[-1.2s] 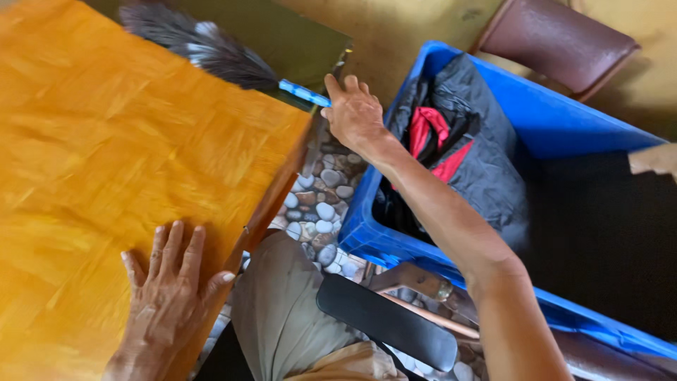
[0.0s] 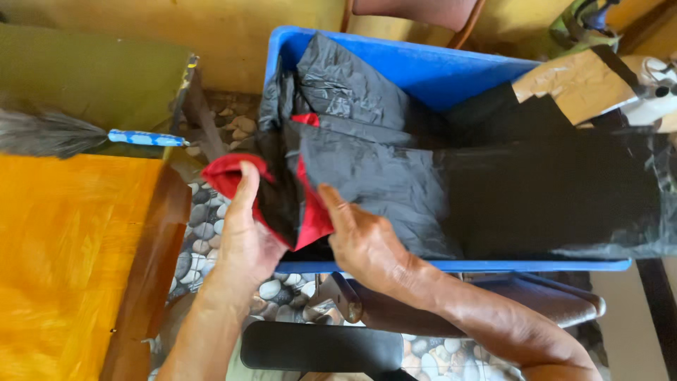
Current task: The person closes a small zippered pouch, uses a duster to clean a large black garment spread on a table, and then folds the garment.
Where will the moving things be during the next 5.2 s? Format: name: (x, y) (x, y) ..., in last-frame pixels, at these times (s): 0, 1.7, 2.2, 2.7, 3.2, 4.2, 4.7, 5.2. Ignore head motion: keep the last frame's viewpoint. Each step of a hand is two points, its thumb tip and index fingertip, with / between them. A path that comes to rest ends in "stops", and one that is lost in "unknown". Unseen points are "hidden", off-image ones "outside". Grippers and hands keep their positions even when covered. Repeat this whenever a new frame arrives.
feather duster with blue handle: (58, 135) (58, 135) (9, 131) outside outside outside outside outside
large black garment with red trim: (465, 199) outside outside outside outside outside outside outside
left hand: (260, 178)/(294, 180) outside outside unknown
right hand: (340, 230)/(322, 192) outside (89, 191)/(77, 158) (63, 167)/(88, 150) outside outside outside (71, 193)/(58, 175)

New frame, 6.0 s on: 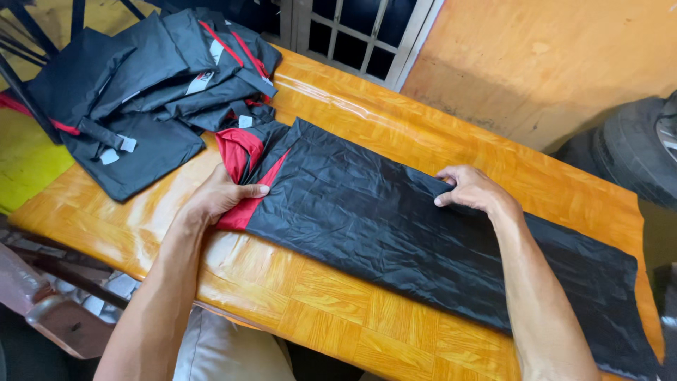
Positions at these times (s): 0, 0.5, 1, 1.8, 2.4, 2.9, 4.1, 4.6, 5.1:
feather duster with blue handle: (670, 296) (670, 296) (670, 296) (670, 296) (670, 296) hidden outside outside outside
large black garment with red trim: (418, 238) (422, 238) (419, 284) (444, 255) stops
left hand: (271, 193)/(266, 162) (264, 168)/(263, 172) (272, 179)/(248, 157) (326, 157)/(309, 100) (348, 258)/(347, 204) (348, 246)/(335, 184) (322, 251)/(306, 202) (315, 256)/(308, 201) (321, 251)/(310, 208)
right hand: (437, 206)/(436, 180) (477, 246)/(474, 250) outside (422, 371)/(437, 311) (566, 330)/(602, 321) unknown

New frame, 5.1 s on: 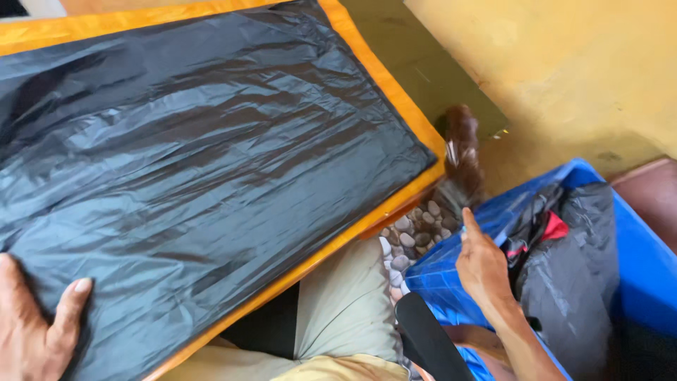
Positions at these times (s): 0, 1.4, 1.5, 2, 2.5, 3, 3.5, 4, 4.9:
feather duster with blue handle: (462, 166) (180, 217) (153, 222) (132, 142) outside (117, 129) (383, 60) (405, 72) (405, 72)
large black garment with red trim: (185, 164) (185, 164) (185, 164) (185, 164) (185, 164) (185, 164) (185, 164) (185, 164) (210, 168)
left hand: (86, 291)/(16, 267) (339, 185)/(330, 150) (338, 183)/(326, 146) (110, 291)/(1, 287) (116, 308)/(9, 308) (119, 299)/(12, 295) (107, 308)/outside (107, 312)/outside outside

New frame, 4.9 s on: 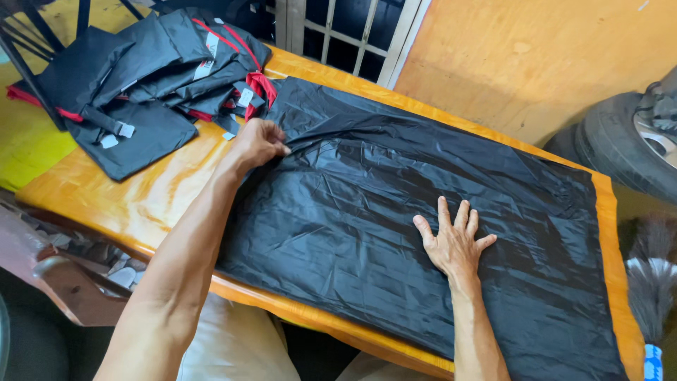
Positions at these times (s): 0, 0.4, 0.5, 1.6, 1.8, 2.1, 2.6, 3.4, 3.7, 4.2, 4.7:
large black garment with red trim: (418, 222) (407, 220) (405, 218) (400, 217) (407, 212) (407, 212) (417, 224) (407, 213) stops
left hand: (292, 160)/(292, 146) (285, 153)/(283, 141) (282, 161)/(277, 145) (251, 183)/(251, 166) (304, 211)/(304, 180) (302, 208)/(282, 171) (259, 216)/(225, 200) (256, 212)/(220, 176) (332, 233)/(328, 181) (325, 235)/(317, 177) (329, 238)/(313, 180)
right hand: (420, 221)/(443, 207) (420, 223)/(444, 208) (420, 224)/(444, 209) (421, 225)/(445, 207) (422, 224)/(446, 206) (422, 225)/(447, 206) (422, 221)/(446, 206) (419, 225)/(445, 206) (422, 224)/(447, 205) (485, 245)/(508, 229) (433, 268)/(457, 235)

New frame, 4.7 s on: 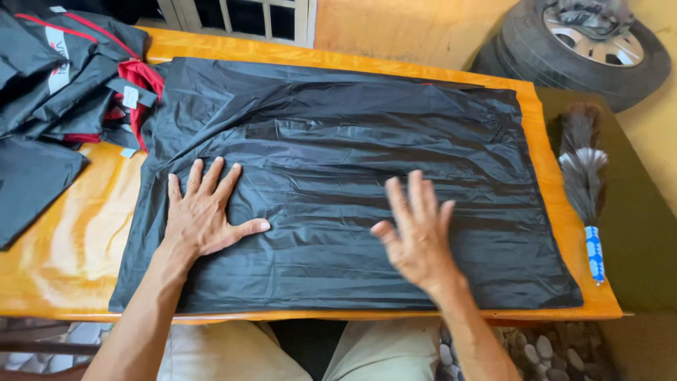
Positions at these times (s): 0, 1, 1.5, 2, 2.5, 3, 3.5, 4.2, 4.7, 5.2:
large black garment with red trim: (344, 180) (344, 180) (344, 180) (344, 180) (346, 187) (335, 183) (344, 180) (352, 182) (351, 193) (348, 184)
left hand: (272, 230)/(239, 174) (266, 229)/(243, 167) (268, 227)/(239, 171) (239, 182)/(233, 164) (232, 167)/(228, 157) (240, 168)/(233, 155) (235, 172)/(230, 152) (220, 160)/(217, 154) (219, 162)/(217, 157) (209, 162)/(205, 155)
right hand: (382, 229)/(398, 189) (520, 253)/(543, 237) (513, 252)/(538, 237) (516, 253)/(541, 240) (517, 258)/(544, 242) (478, 217)/(504, 198) (476, 184)/(496, 185) (503, 189)/(521, 186) (503, 192)/(521, 188) (515, 192)/(522, 185)

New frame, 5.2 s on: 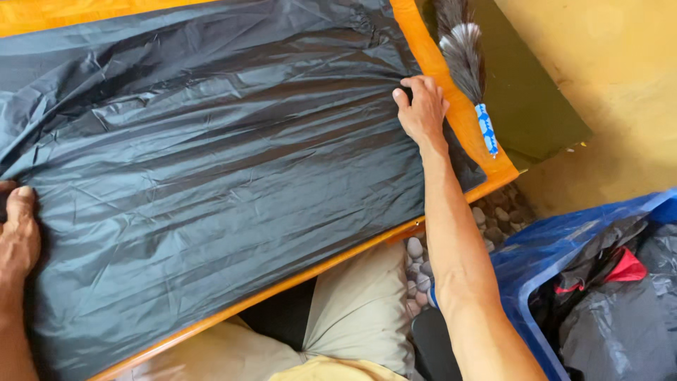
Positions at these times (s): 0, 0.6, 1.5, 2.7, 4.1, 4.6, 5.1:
large black garment with red trim: (222, 153) (228, 154) (211, 148) (181, 156) (184, 203) (187, 204) (193, 208)
left hand: (22, 196)/(20, 188) (3, 195)/(12, 187) (199, 181)/(189, 147) (184, 182)/(173, 144) (194, 183)/(199, 182) (177, 224)/(181, 216) (257, 262)/(233, 231)
right hand: (397, 96)/(401, 85) (393, 96)/(404, 86) (390, 95)/(403, 84) (160, 75)/outside (233, 209)/(229, 224) (234, 211)/(226, 219) (239, 212)/(230, 222)

